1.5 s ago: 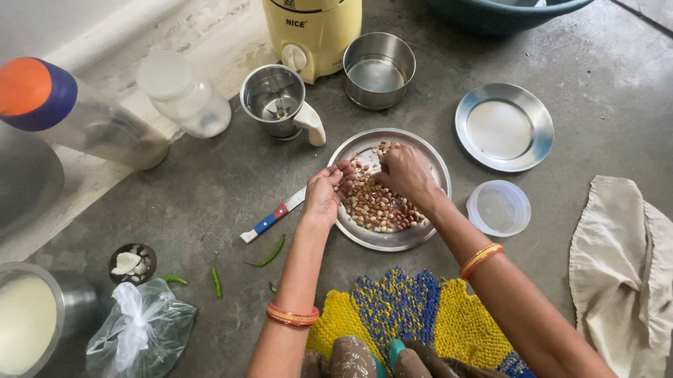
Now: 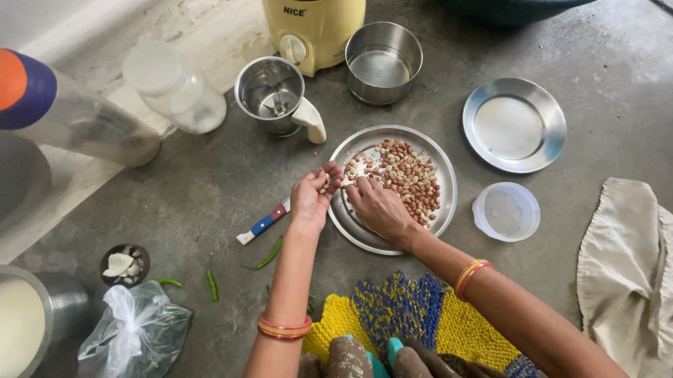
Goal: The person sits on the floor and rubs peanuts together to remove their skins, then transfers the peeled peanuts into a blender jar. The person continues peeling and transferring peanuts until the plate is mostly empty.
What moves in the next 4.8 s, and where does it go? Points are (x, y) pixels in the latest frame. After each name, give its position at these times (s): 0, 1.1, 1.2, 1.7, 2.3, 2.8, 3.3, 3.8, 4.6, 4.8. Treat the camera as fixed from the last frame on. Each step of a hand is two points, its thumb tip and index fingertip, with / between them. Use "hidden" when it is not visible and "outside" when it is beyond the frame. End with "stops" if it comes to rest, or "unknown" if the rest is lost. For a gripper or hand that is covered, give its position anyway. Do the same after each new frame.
pile of peanuts: (402, 184) (383, 190) (378, 192) (383, 195) (384, 197) (379, 194) (382, 184) (387, 187) (382, 199) (377, 198)
small handful of peeled peanuts: (327, 183) (341, 189) (342, 189) (339, 193) (334, 198) (327, 203) (321, 203) (321, 203) hidden hidden
left hand: (323, 173)/(332, 166) (332, 167)/(343, 177) (334, 168)/(345, 177) (331, 171)/(342, 181) (329, 178)/(343, 182) (324, 181)/(334, 189) (318, 179)/(323, 193) (317, 181)/(322, 195) (308, 151)/(295, 146) (310, 150)/(297, 143)
right hand: (356, 200)/(356, 192) (386, 183)/(394, 155) (370, 192)/(378, 171) (367, 164)/(382, 178) (419, 196)/(414, 181) (376, 240)/(362, 210) (357, 219)/(352, 212) (337, 189)/(351, 196) (345, 190)/(350, 166) (343, 184)/(347, 174)

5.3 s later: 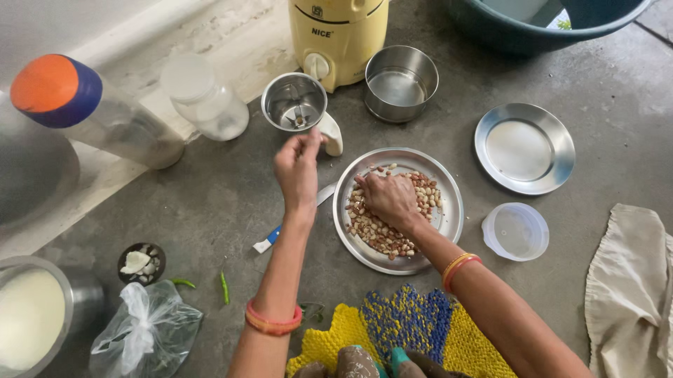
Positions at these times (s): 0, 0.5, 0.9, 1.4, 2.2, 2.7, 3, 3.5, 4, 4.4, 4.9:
pile of peanuts: (391, 214) (388, 219) (392, 204) (394, 191) (396, 212) (397, 213) (407, 215) (396, 210) (395, 223) (400, 222) (396, 226)
left hand: (313, 136)/(322, 145) (275, 113)/(300, 105) (371, 220)/(372, 179) (376, 199)/(375, 193) (367, 208)/(374, 189) (357, 208)/(367, 197) (370, 183)/(387, 189) (366, 172)/(373, 163) (370, 176)/(371, 171) (365, 181)/(366, 168) (382, 178)/(383, 189)
right hand: (360, 180)/(376, 194) (382, 209)/(388, 205) (381, 247)/(387, 191) (386, 206)/(384, 196) (413, 223)/(400, 207) (427, 195)/(421, 191) (396, 216)/(382, 199) (380, 170)/(379, 162) (386, 173)/(388, 168) (412, 173)/(408, 168) (400, 189)/(396, 184)

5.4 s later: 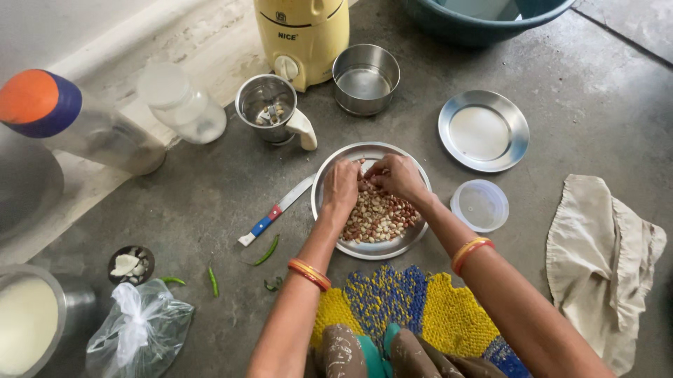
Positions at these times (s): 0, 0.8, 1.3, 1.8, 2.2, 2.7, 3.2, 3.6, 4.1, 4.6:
pile of peanuts: (376, 210) (372, 213) (366, 196) (361, 193) (366, 196) (368, 194) (374, 203) (374, 199) (372, 206) (371, 206)
left hand: (352, 169)/(357, 168) (366, 178)/(375, 184) (388, 207)/(399, 200) (382, 192)/(390, 194) (374, 205)/(388, 201) (345, 223)/(350, 220) (340, 212)/(352, 212) (349, 206)/(354, 204) (348, 205)/(352, 205) (334, 185)/(342, 186)
right hand: (374, 181)/(369, 172) (389, 187)/(388, 177) (408, 226)/(402, 206) (401, 204)/(402, 196) (408, 211)/(395, 198) (357, 240)/(350, 228) (360, 231)/(361, 221) (358, 214)/(355, 205) (364, 211)/(369, 201) (357, 188)/(349, 183)

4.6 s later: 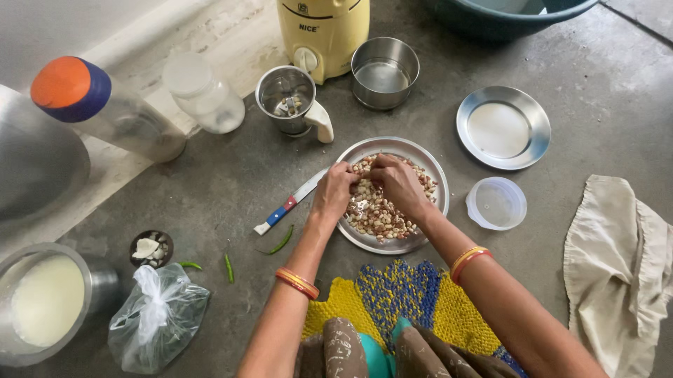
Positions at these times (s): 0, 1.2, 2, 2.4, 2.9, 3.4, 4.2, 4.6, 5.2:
left hand: (351, 176)/(358, 178) (366, 171)/(354, 193) (386, 215)/(386, 222) (364, 199)/(366, 203) (373, 199)/(365, 205) (381, 212)/(386, 213) (381, 183)/(385, 184) (374, 187)/(378, 186) (379, 189)/(372, 190)
right hand: (373, 180)/(366, 175) (393, 208)/(397, 210) (421, 216)/(420, 203) (410, 219)/(414, 211) (406, 206)/(421, 214) (403, 229)/(405, 222) (425, 182)/(424, 178) (421, 192)/(420, 187) (425, 181)/(423, 183)

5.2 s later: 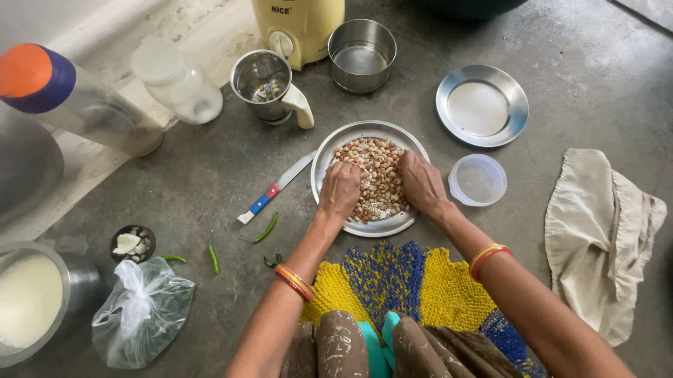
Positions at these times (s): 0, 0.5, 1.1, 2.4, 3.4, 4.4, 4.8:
left hand: (364, 173)/(356, 174) (384, 181)/(395, 181) (365, 174)/(366, 179) (358, 142)/(354, 141) (341, 162)/(343, 162) (331, 177)/(333, 178) (343, 177)/(337, 176)
right hand: (408, 163)/(407, 165) (410, 189)/(413, 182) (394, 187)/(403, 192) (394, 144)/(394, 147) (373, 209)/(365, 201) (412, 161)/(413, 158) (394, 168)/(400, 169)

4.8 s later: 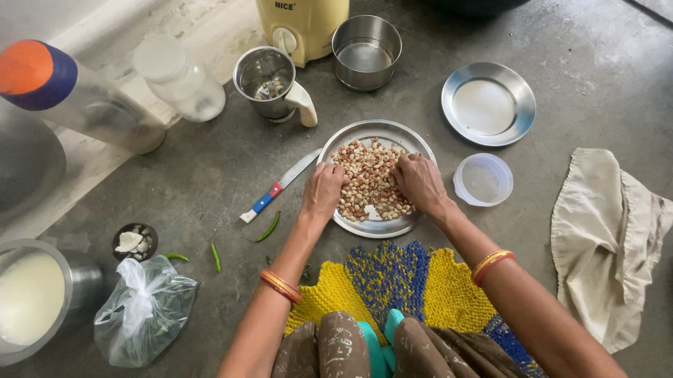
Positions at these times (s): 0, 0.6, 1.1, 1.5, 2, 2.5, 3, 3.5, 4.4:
left hand: (346, 177)/(340, 176) (336, 171)/(345, 164) (348, 176)/(344, 175) (351, 172)/(344, 166) (358, 187)/(358, 185) (348, 181)/(353, 179) (348, 168)/(348, 170) (340, 163)/(340, 164) (329, 176)/(319, 172)
right hand: (397, 169)/(403, 169) (367, 180)/(367, 171) (390, 168)/(393, 173) (369, 182)/(378, 175) (392, 178)/(386, 172) (383, 166)/(390, 162) (375, 166)/(380, 161) (375, 163)/(380, 166) (442, 164)/(449, 157)

